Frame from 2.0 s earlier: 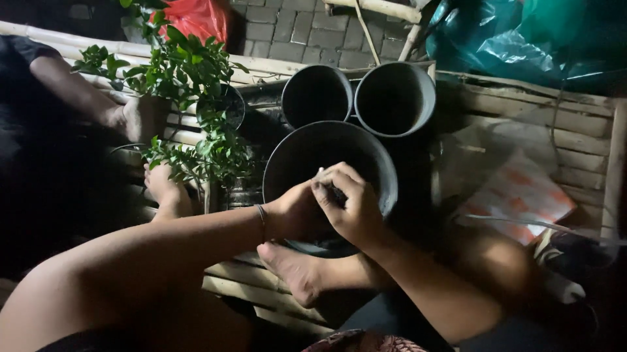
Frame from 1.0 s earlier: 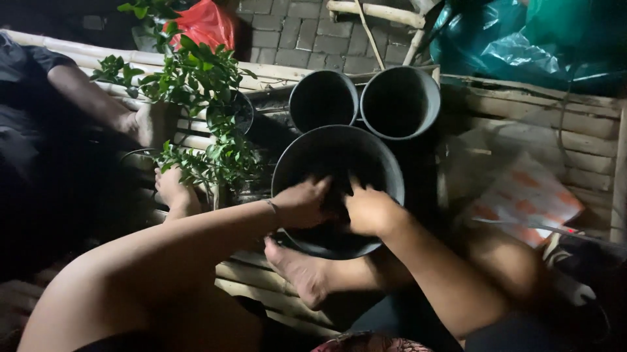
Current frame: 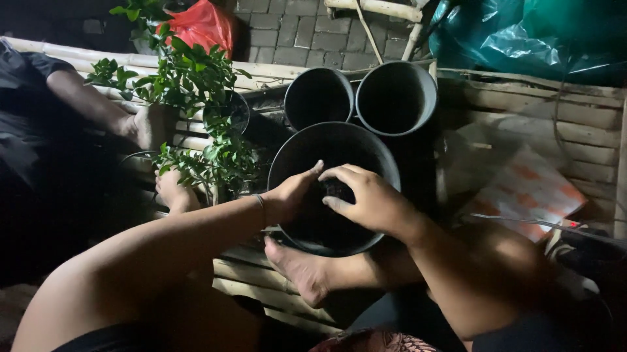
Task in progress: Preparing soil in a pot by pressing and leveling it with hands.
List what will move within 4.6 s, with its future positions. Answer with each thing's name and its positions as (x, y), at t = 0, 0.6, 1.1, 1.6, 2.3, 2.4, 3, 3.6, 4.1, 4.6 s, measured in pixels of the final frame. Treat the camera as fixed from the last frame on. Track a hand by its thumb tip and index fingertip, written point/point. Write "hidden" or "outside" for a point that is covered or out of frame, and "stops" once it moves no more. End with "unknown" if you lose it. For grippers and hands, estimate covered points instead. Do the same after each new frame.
dark potting soil: (334, 193) (331, 196) (331, 204) (333, 184) (335, 208) (333, 210) (324, 198) (332, 192) (333, 197) (330, 191)
left hand: (330, 164)/(339, 178) (318, 203)/(319, 165) (336, 196)/(335, 201) (321, 164)/(326, 169) (364, 194)/(345, 218) (360, 193)/(343, 217) (323, 165)/(337, 185) (320, 155)/(329, 153) (338, 179)/(355, 198) (330, 193)/(332, 166)
right hand: (325, 196)/(321, 174) (347, 206)/(335, 175) (351, 224)/(347, 223) (314, 185)/(315, 163) (356, 228)/(351, 220) (358, 228)/(356, 227) (314, 201)/(301, 182) (341, 142)/(337, 163) (311, 188)/(320, 192) (336, 181)/(332, 162)

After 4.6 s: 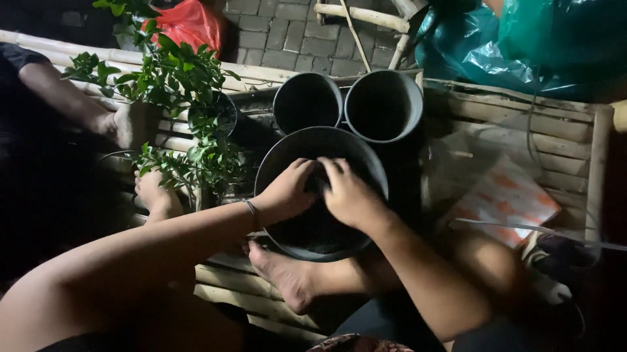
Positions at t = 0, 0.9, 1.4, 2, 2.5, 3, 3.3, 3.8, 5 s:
dark potting soil: (318, 194) (313, 209) (320, 201) (320, 199) (321, 193) (324, 218) (317, 211) (327, 199) (324, 193)
left hand: (318, 195)/(320, 168) (332, 181)/(329, 205) (327, 164)/(330, 163) (328, 181)/(337, 195) (325, 184)/(329, 184) (348, 201)/(328, 219) (336, 182)/(337, 209) (333, 168)/(335, 167) (327, 169)/(326, 153)
right hand: (324, 183)/(321, 164) (325, 220)/(318, 208) (325, 161)/(323, 161) (316, 166)/(324, 198) (318, 177)/(317, 174) (341, 222)/(348, 225) (331, 215)/(330, 212) (324, 157)/(318, 163) (320, 164)/(318, 162)

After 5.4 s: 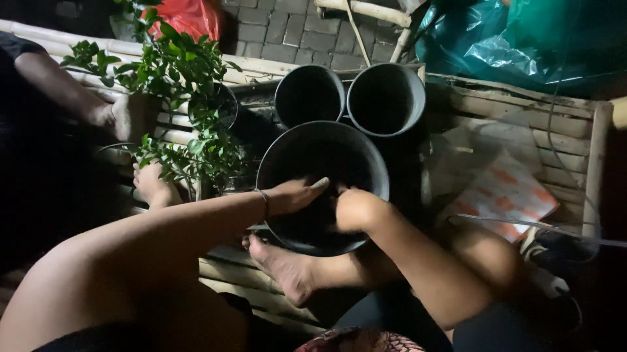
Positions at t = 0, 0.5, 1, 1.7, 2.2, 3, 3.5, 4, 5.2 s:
left hand: (332, 177)/(316, 193) (340, 175)/(331, 196) (326, 161)/(332, 160) (321, 164)/(343, 185) (317, 193)/(314, 177) (327, 171)/(332, 194) (326, 163)/(330, 155) (324, 176)/(338, 195) (353, 192)/(334, 214)
right hand: (340, 216)/(337, 207) (339, 211)/(335, 212) (323, 159)/(317, 160) (306, 188)/(306, 193) (344, 204)/(336, 195) (311, 213)/(307, 193) (329, 149)/(322, 171) (304, 180)/(313, 195) (338, 227)/(340, 216)

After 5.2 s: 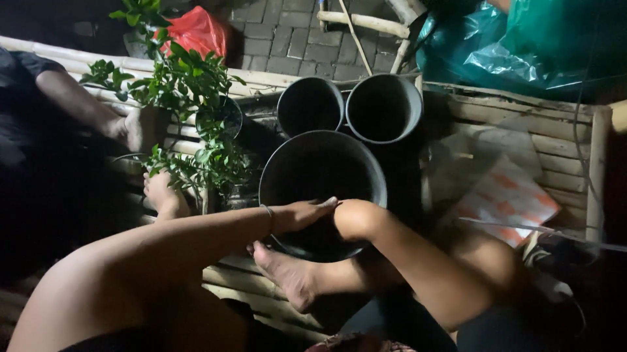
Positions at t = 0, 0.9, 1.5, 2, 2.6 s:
dark potting soil: (324, 218) (326, 200) (315, 200) (323, 203) (319, 211)
left hand: (351, 197)/(334, 219) (321, 174)/(323, 167) (314, 169)/(330, 192) (314, 207)/(310, 205) (310, 208)/(320, 199)
right hand: (338, 231)/(341, 221) (328, 166)/(319, 177) (301, 190)/(303, 188) (337, 218)/(334, 213) (332, 216)/(325, 209)

